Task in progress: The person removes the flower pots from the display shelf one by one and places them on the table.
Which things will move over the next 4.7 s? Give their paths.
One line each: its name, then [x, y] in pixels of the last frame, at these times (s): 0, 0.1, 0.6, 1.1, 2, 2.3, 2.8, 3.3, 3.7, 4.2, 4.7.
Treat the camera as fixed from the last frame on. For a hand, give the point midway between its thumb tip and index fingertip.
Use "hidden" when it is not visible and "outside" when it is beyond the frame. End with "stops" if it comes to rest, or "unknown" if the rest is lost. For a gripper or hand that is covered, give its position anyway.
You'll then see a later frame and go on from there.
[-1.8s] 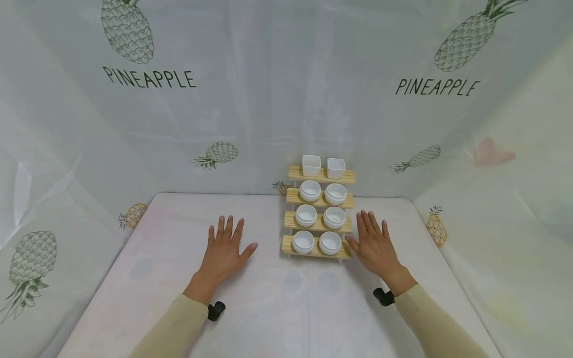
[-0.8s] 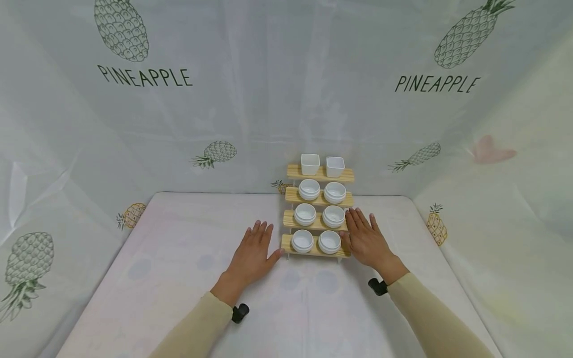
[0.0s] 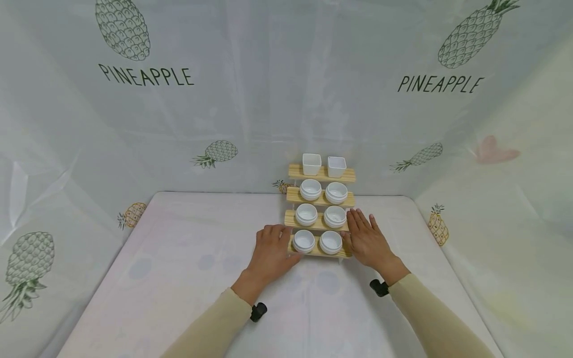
small round white flower pot: [304, 242] [304, 242] [305, 241] [304, 241] [303, 241] [299, 242] [266, 229] [254, 232] [247, 230] [244, 229] [241, 228]
left hand: [298, 245] [301, 245] [305, 245] [304, 245] [302, 246] [300, 246] [267, 234] [253, 234] [247, 233] [243, 232] [240, 231]

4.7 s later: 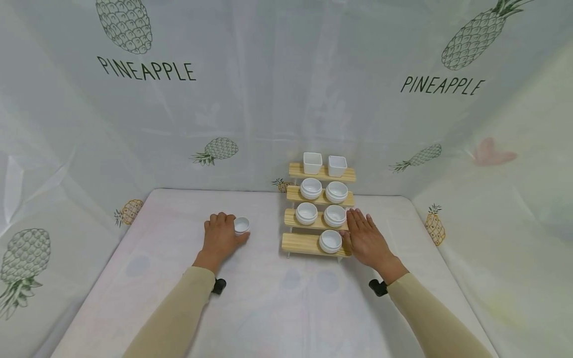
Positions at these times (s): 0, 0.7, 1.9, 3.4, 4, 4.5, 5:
left hand: [240, 230] [240, 229] [240, 227] [320, 246] [331, 246] stops

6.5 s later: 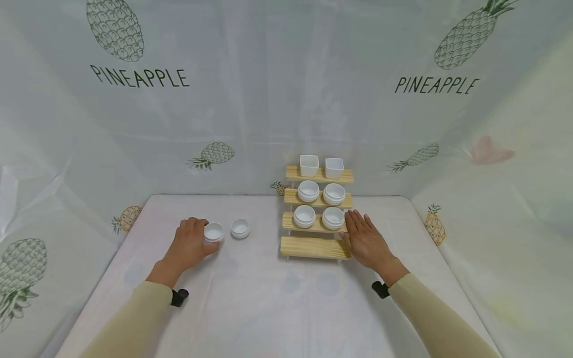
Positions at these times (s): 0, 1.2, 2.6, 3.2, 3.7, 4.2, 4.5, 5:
left hand: [209, 237] [209, 231] [211, 231] [210, 231] [212, 231] [212, 231] [211, 232] [215, 225]

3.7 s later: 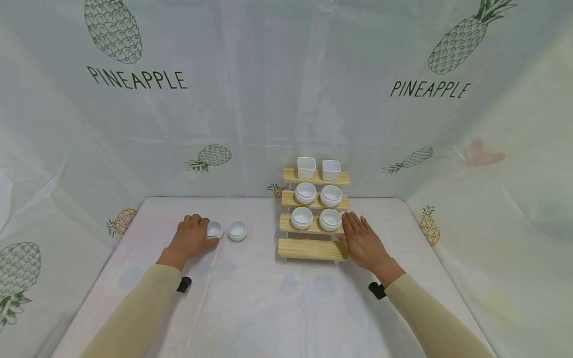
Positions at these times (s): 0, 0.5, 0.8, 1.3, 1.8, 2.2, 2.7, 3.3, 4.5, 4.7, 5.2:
small round white flower pot: [302, 218] [302, 218] [302, 218] [302, 218] [302, 218] [302, 218] [302, 218] [303, 219] [295, 219] [292, 220] [266, 225]
left hand: [209, 233] [209, 233] [208, 234] [212, 227] [251, 217] [283, 220] [300, 221] [302, 223] [296, 224] [292, 224] [265, 230]

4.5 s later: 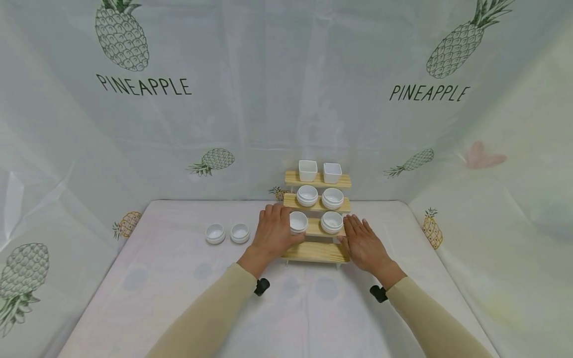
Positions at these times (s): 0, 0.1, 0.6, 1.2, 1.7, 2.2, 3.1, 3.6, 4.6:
small round white flower pot: [297, 222] [294, 222] [268, 228] [237, 246] [236, 254] stops
left hand: [297, 226] [294, 226] [267, 232] [235, 251] [235, 259] stops

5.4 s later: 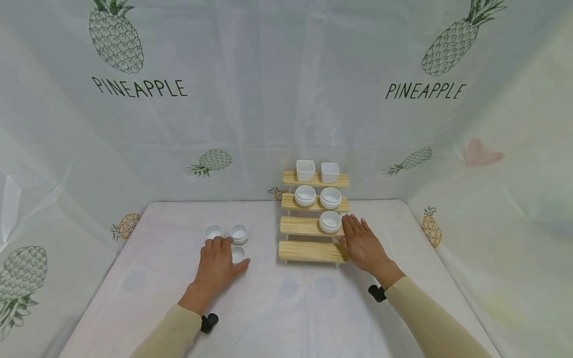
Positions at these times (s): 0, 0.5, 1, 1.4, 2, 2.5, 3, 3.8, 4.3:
small round white flower pot: [329, 222] [329, 222] [329, 222] [329, 222] [331, 222] [327, 223] [326, 225] [316, 230] [285, 231]
left hand: [238, 255] [275, 236] [321, 231] [328, 227] [331, 226] [327, 225] [327, 228] [315, 233] [284, 234]

